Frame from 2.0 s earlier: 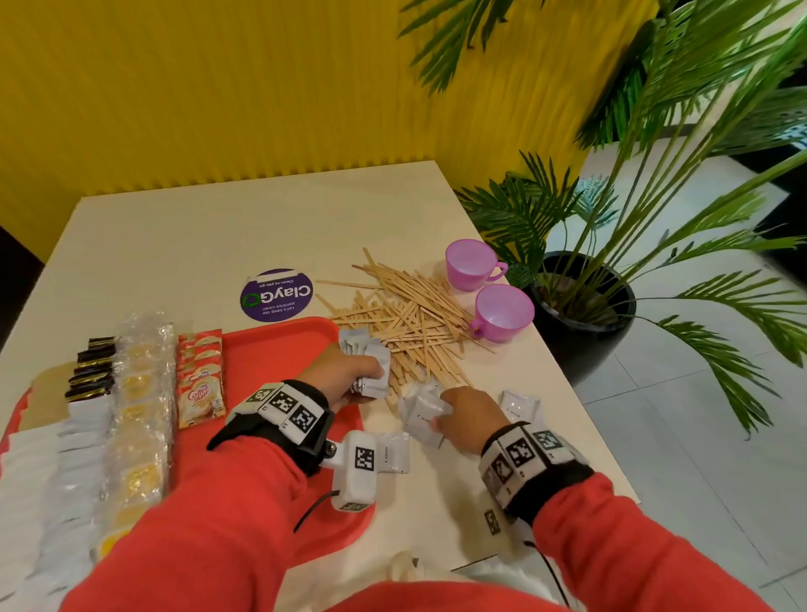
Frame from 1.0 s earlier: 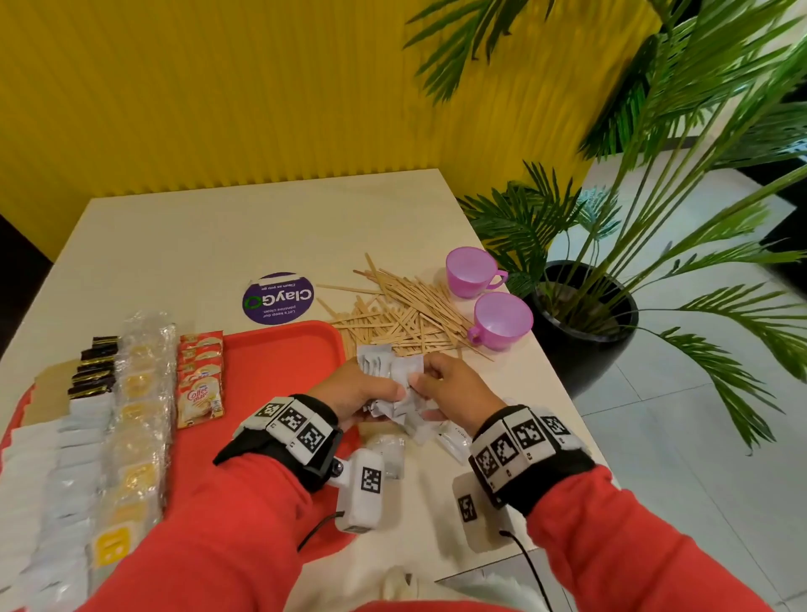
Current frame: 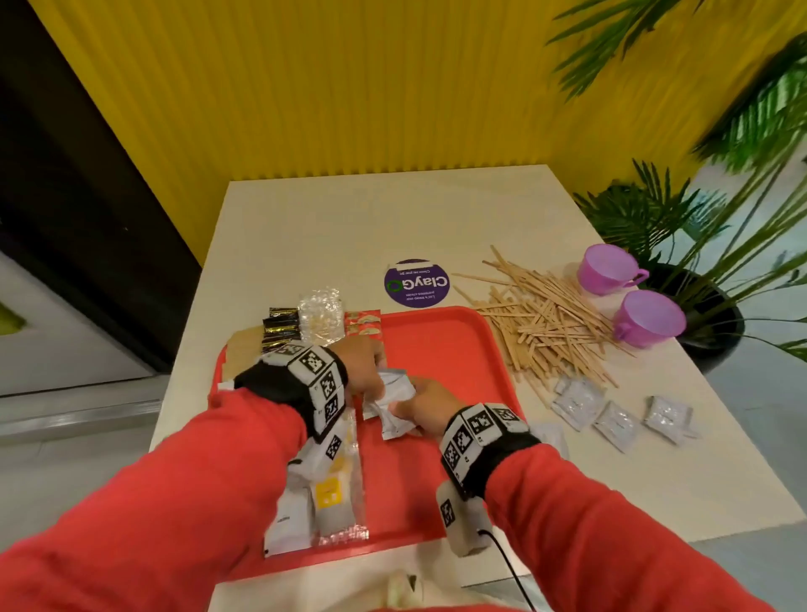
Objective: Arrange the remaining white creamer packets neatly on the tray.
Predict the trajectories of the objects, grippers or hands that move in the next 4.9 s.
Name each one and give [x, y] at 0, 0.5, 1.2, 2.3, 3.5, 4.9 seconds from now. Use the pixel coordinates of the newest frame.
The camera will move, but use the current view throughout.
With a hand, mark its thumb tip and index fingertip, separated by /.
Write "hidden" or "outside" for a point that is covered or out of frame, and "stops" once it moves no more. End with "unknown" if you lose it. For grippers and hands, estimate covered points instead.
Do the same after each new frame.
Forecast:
bunch of white creamer packets: [391, 403] [376, 410] [376, 414] [370, 426] [374, 428] [376, 446]
left hand: [376, 393]/[382, 373] [358, 373]/[358, 373] [369, 379]/[366, 369] [356, 379]/[372, 372] [360, 372]/[360, 370] [366, 416]/[367, 408]
right hand: [395, 413]/[381, 399] [372, 430]/[409, 387] [384, 443]/[408, 394] [371, 468]/[391, 438] [376, 464]/[408, 389] [392, 465]/[386, 420]

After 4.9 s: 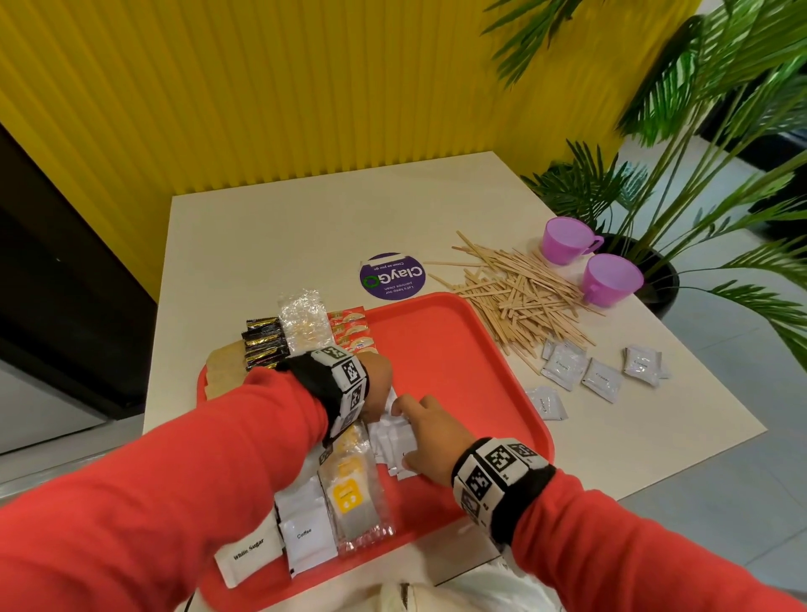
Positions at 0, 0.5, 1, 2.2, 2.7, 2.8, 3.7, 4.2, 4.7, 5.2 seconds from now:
bunch of white creamer packets: [392, 438] [393, 436] [384, 427] [388, 412] stops
smaller bunch of white creamer packets: [590, 376] [590, 376] [590, 376] [590, 376] [590, 376] [591, 372] [564, 365] [569, 390] [540, 342] [541, 337]
right hand: [406, 456]/[391, 414] [397, 458]/[404, 412] [391, 448]/[397, 420] [420, 349]/[420, 353] [539, 409]/[534, 382] [548, 418]/[546, 396] [626, 397]/[572, 368] [589, 396]/[574, 359] [578, 371]/[585, 357] [590, 364]/[591, 361]

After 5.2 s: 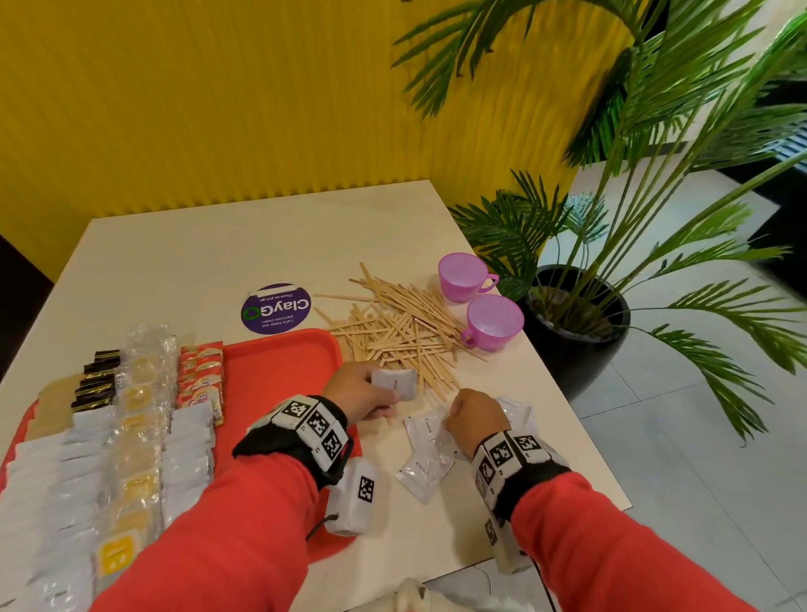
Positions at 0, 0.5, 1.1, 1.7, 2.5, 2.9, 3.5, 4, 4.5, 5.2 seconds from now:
smaller bunch of white creamer packets: [395, 384] [389, 372] [424, 383] [404, 378] [417, 387] [413, 384] [421, 385] [450, 395] [436, 363] [395, 394]
left hand: [396, 400]/[398, 389] [393, 378]/[388, 374] [425, 382]/[425, 372] [408, 387]/[408, 366] [424, 405]/[437, 393] [438, 408]/[432, 389] [430, 394]/[439, 373] [471, 409]/[461, 389] [460, 388]/[462, 360] [414, 446]/[424, 401]
right hand: [452, 415]/[455, 412] [436, 424]/[458, 419] [433, 378]/[445, 381] [414, 476]/[429, 444] [467, 426]/[465, 400] [455, 458]/[449, 450] [497, 405]/[508, 388] [467, 405]/[472, 403] [519, 428]/[526, 405] [401, 418]/[395, 372]

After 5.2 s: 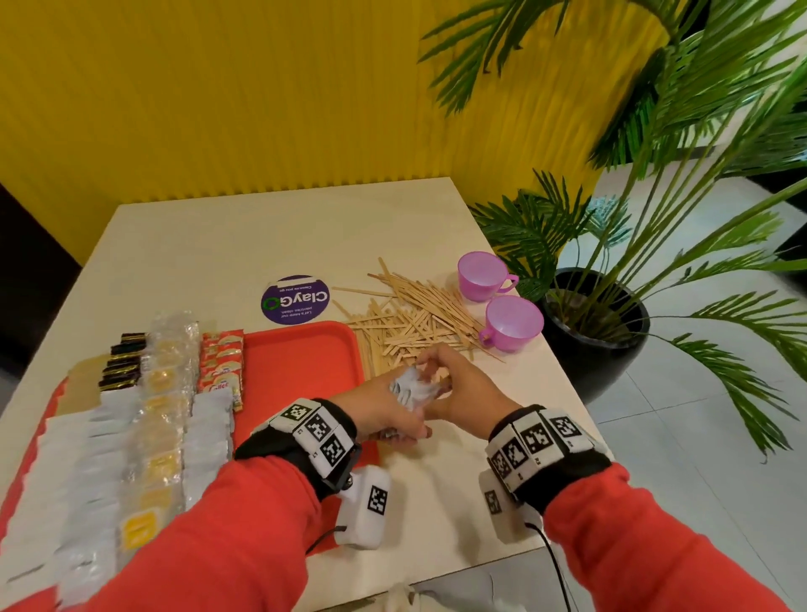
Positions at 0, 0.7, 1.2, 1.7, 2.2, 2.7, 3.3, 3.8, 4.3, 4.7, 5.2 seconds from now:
smaller bunch of white creamer packets: [411, 390] [249, 455] [200, 524] [205, 510] [208, 504] [205, 505] [202, 523] [195, 517] stops
left hand: [429, 442]/[439, 398] [251, 497]/[252, 469] [184, 550]/[194, 521] [197, 518]/[211, 465] [181, 539]/[223, 449] [182, 499]/[221, 424] [177, 477]/[197, 458] [140, 510]/[150, 489] [176, 450]/[182, 455] [180, 429]/[206, 417] [279, 379]/[294, 362]
right hand: [417, 415]/[412, 368] [253, 487]/[239, 454] [199, 543]/[203, 493] [201, 537]/[260, 427] [194, 554]/[234, 486] [191, 549]/[227, 503] [224, 486]/[243, 460] [209, 477]/[243, 455] [204, 418]/[201, 440] [224, 406]/[230, 426] [341, 376]/[360, 353]

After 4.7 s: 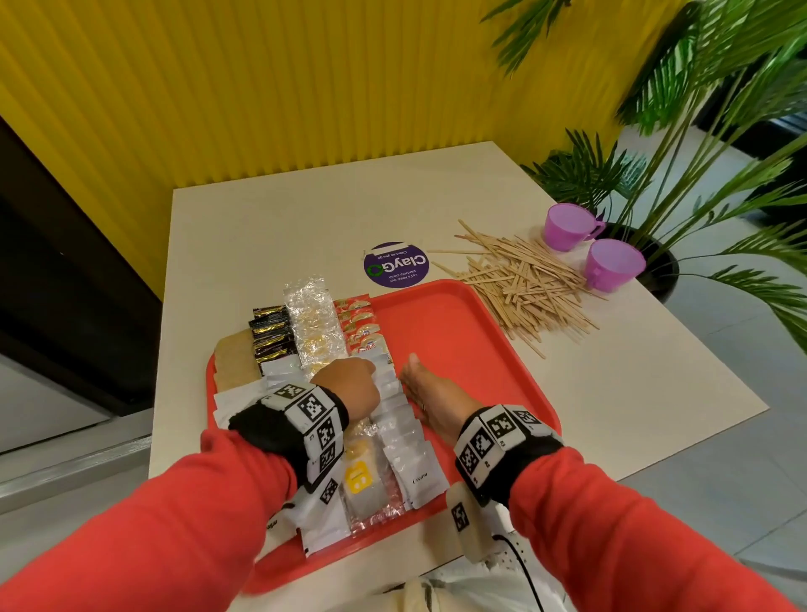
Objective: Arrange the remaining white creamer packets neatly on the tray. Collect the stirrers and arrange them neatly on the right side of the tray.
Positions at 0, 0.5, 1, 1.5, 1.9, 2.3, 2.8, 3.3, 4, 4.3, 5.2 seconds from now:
pile of wooden stirrers: [525, 284] [525, 284] [513, 281] [502, 290] [506, 294] [518, 311] [533, 321] [536, 320] [549, 317] [546, 319] [566, 318]
left hand: [362, 384]/[368, 374] [448, 327]/[446, 313] [506, 325]/[468, 290] [480, 316]/[451, 280] [482, 320]/[452, 281] [492, 326]/[466, 289] [503, 269]/[474, 254] [522, 278]/[477, 273] [562, 348]/[520, 297] [558, 350]/[519, 299] [539, 323]/[518, 293]
right hand: [407, 355]/[393, 379] [498, 320]/[500, 300] [532, 277]/[545, 253] [507, 267]/[523, 247] [508, 289]/[524, 260] [517, 309]/[538, 277] [526, 328]/[546, 293] [528, 328]/[548, 292] [544, 316]/[568, 276] [540, 317]/[553, 300] [574, 280]/[560, 276]

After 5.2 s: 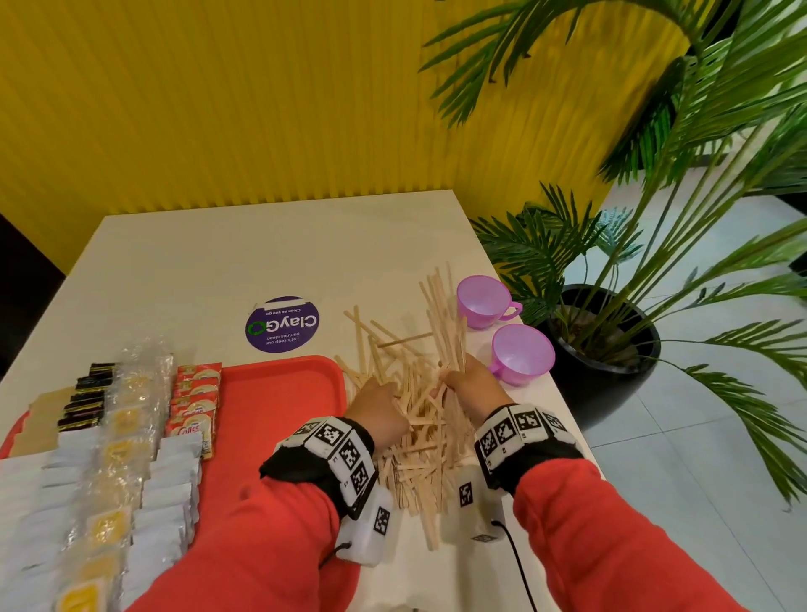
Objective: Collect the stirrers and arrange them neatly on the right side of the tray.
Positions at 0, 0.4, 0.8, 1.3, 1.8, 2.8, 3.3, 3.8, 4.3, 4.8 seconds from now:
pile of wooden stirrers: [411, 429] [405, 436] [405, 441] [405, 439] [409, 441] [383, 421] stops
bundle of wooden stirrers: [449, 347] [450, 333] [455, 320] [454, 305] [451, 304] [439, 295] [336, 314] [267, 347] [264, 374] [261, 379]
left hand: [394, 424]/[394, 379] [388, 407]/[395, 394] [384, 417]/[402, 411] [361, 422]/[386, 425] [412, 404]/[411, 408] [355, 333]/[324, 281] [323, 335]/[342, 345] [274, 382]/[288, 352] [276, 392]/[279, 371] [272, 386]/[265, 383]
right hand: [446, 377]/[431, 370] [440, 354]/[430, 351] [444, 347]/[440, 323] [446, 323]/[441, 310] [443, 322]/[436, 311] [431, 318]/[424, 306] [333, 350]/[319, 330] [257, 375]/[237, 366] [254, 400]/[231, 396] [255, 408]/[250, 397]

